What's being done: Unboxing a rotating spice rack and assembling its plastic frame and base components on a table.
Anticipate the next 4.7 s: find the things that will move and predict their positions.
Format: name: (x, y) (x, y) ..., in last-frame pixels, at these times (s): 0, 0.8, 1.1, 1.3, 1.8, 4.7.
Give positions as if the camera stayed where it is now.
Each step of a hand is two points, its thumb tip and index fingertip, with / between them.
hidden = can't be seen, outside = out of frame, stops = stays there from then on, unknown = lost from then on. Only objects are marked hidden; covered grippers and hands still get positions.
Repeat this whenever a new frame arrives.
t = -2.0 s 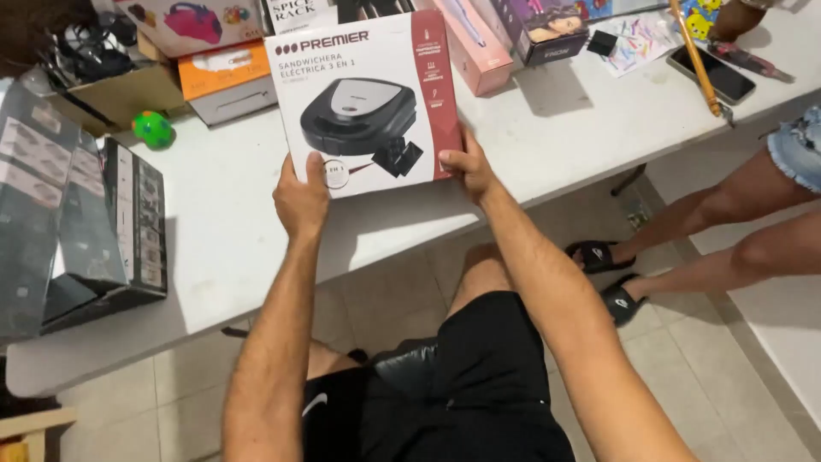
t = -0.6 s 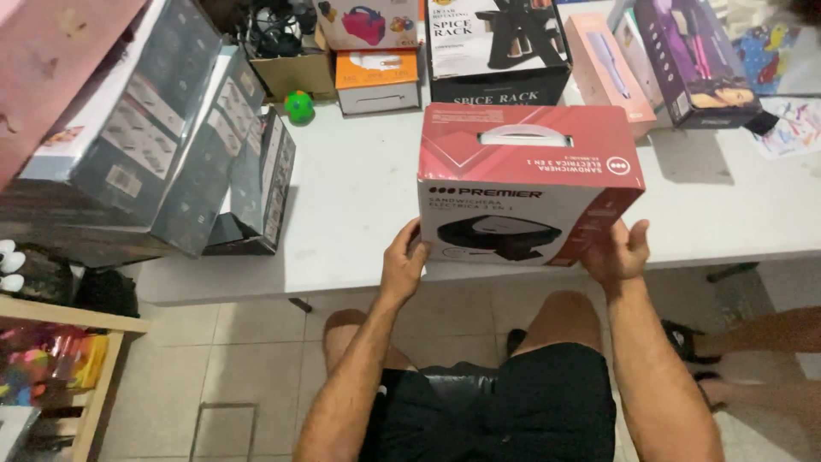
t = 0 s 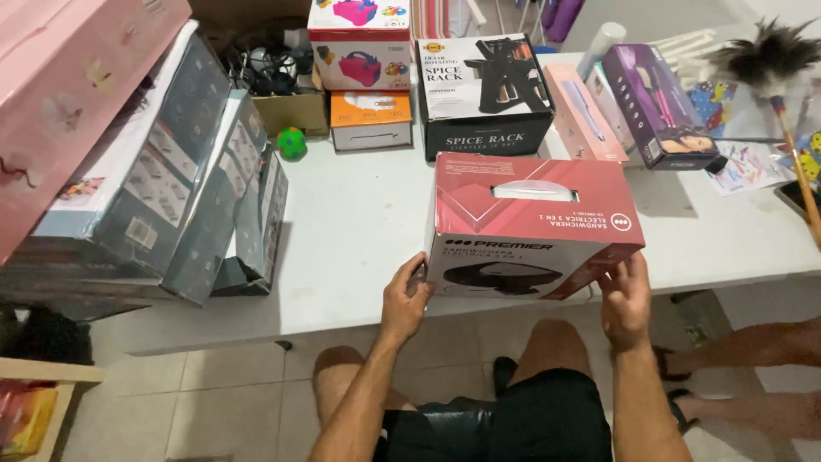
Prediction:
red and white Premier sandwich maker box: (532, 226) (521, 220) (520, 216) (521, 213) (521, 220) (493, 270)
right hand: (608, 295)/(625, 234) (550, 276)/(558, 246) (554, 272)/(561, 243) (554, 269)/(560, 235) (551, 270)/(560, 230) (648, 303)/(634, 279)

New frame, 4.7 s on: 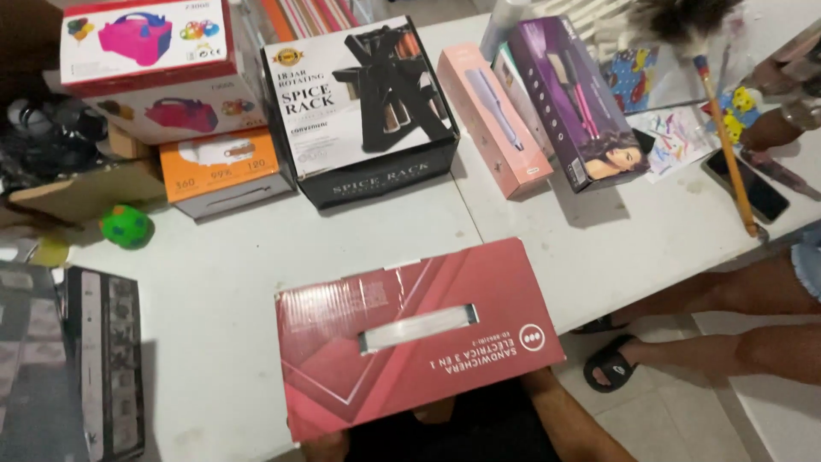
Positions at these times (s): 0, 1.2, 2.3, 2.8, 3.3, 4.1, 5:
red and white Premier sandwich maker box: (418, 336) (299, 339) (148, 242) (140, 277) stops
black and white spice rack box: (363, 118) (363, 118) (363, 118) (363, 118) (360, 113) (375, 155) (450, 353)
right hand: (585, 341)/(569, 306) (396, 358)/(396, 344) (383, 382)/(374, 362) (384, 382)/(376, 364) (425, 255)/(444, 221) (448, 274)/(472, 219) outside/(579, 412)

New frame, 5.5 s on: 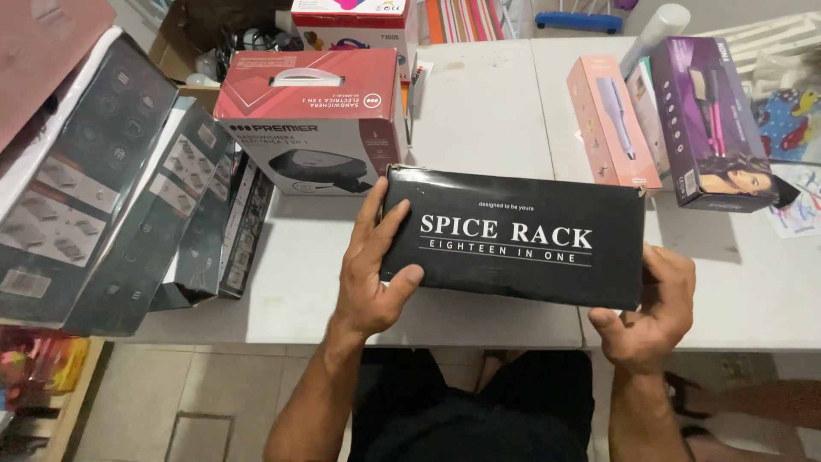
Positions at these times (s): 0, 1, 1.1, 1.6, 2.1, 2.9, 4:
black and white spice rack box: (513, 237) (512, 206) (514, 208) (515, 268) (515, 287) (499, 267) (510, 276)
left hand: (419, 269)/(404, 204) (434, 253)/(417, 151) (432, 250)/(415, 155) (268, 152)/(263, 67) (293, 135)/(269, 28) (397, 328)/(415, 204) (350, 136)/(324, 65)
right hand: (598, 313)/(644, 247) (592, 261)/(610, 160) (594, 263)/(605, 166) (576, 327)/(609, 240) (600, 315)/(615, 275) (582, 347)/(605, 248) (590, 357)/(610, 251)

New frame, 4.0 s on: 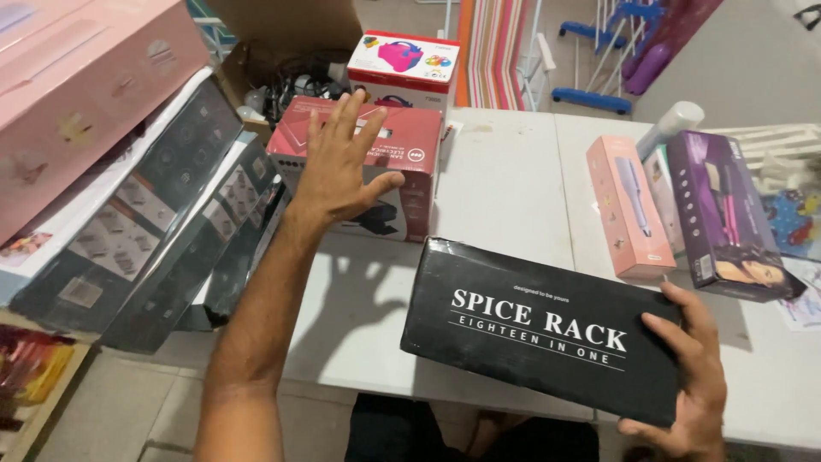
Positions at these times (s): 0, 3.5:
black and white spice rack box: (544, 331) (522, 372)
left hand: (402, 178)/(384, 111) outside/(415, 417)
right hand: (627, 425)/(649, 319) outside

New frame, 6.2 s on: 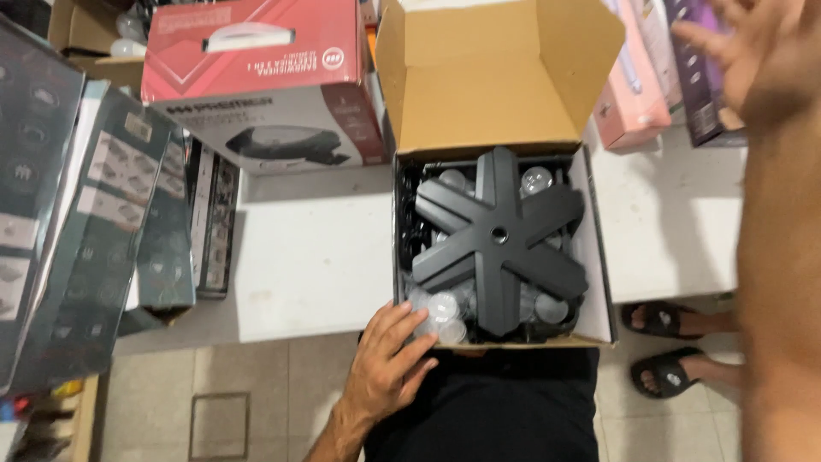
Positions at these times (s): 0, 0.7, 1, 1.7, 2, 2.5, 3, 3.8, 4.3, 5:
black and white spice rack box: (500, 237) (490, 221) (487, 196) (494, 198) (499, 193) (495, 192) (485, 140) (470, 117) (468, 114) (472, 119)
black star-shaped rack frame pieces: (500, 236) (500, 236) (500, 236) (500, 236) (500, 236) (500, 236) (500, 236) (474, 101) (478, 95) (565, 83)
left hand: (433, 363)/(434, 341) (427, 329)/(381, 254) (428, 301)/(386, 236) (432, 310)/(402, 270) (435, 296)/(404, 247) (432, 294)/(392, 225) (424, 230)/(386, 180) (419, 202)/(381, 158) (417, 203)/(382, 159) (416, 204)/(381, 166)

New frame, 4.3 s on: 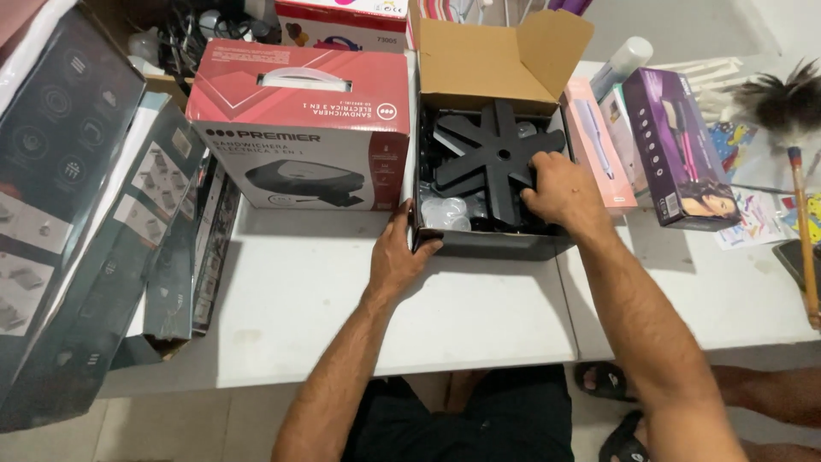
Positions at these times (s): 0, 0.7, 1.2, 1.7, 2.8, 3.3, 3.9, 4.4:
black star-shaped rack frame pieces: (503, 155) (609, 155) (513, 332) (662, 306) (644, 284) stops
small bag of clear plastic parts: (445, 214) (445, 214) (445, 214) (445, 214) (445, 214) (426, 229) (402, 248) (336, 247)
left hand: (441, 244)/(408, 200) (440, 245)/(405, 206) (471, 348)/(455, 294) (442, 348)/(439, 319) unknown
right hand: (528, 194)/(536, 172) (595, 203)/(599, 180) (548, 358)/(547, 332) (652, 337)/(671, 325) (609, 319)/(625, 304) (502, 315)/(509, 307) (505, 319)/(507, 316) (501, 317)/(503, 311)

